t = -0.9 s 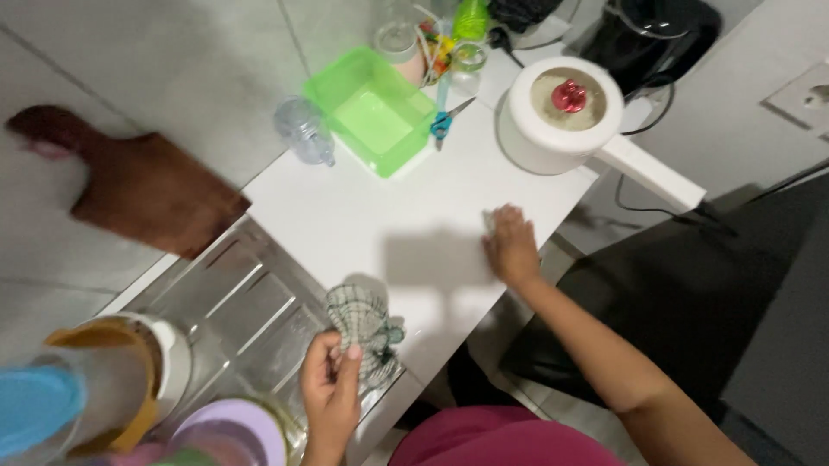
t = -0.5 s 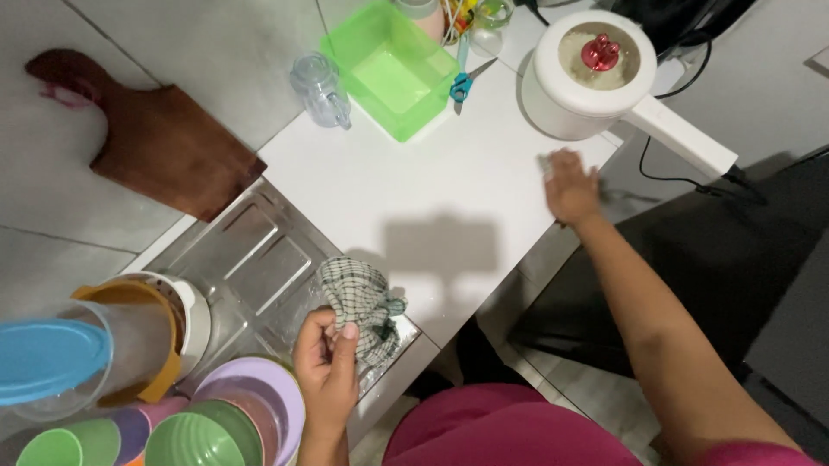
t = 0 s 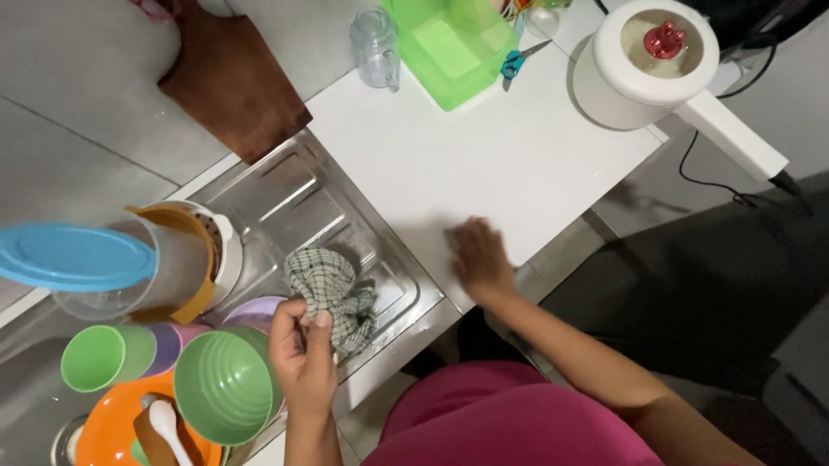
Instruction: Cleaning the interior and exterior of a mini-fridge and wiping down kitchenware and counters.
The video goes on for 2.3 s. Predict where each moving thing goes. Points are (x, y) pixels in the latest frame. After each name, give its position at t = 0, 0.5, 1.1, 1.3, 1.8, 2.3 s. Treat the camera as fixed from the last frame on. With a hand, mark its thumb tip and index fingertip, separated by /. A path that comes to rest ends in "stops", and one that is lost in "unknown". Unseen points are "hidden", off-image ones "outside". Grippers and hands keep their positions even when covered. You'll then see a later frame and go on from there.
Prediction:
checked dish cloth: (332, 296) (352, 293) (420, 305) stops
green checked wiping cloth: (456, 241) (423, 222) (387, 259) (468, 197) (550, 139) (534, 134)
clear plastic mug: (376, 49) (376, 49) (376, 49) (376, 49) (388, 44) (356, 86)
left hand: (325, 314)/(319, 314) (332, 320)/(323, 326) (424, 287)/(419, 268) (455, 237)/(453, 210) (418, 76)/(396, 73) (333, 99)/(339, 100)
right hand: (456, 258)/(459, 226) (419, 235)/(425, 206) (428, 212)/(376, 227) (489, 158)/(457, 160) (592, 95)/(543, 97) (566, 85)/(521, 96)

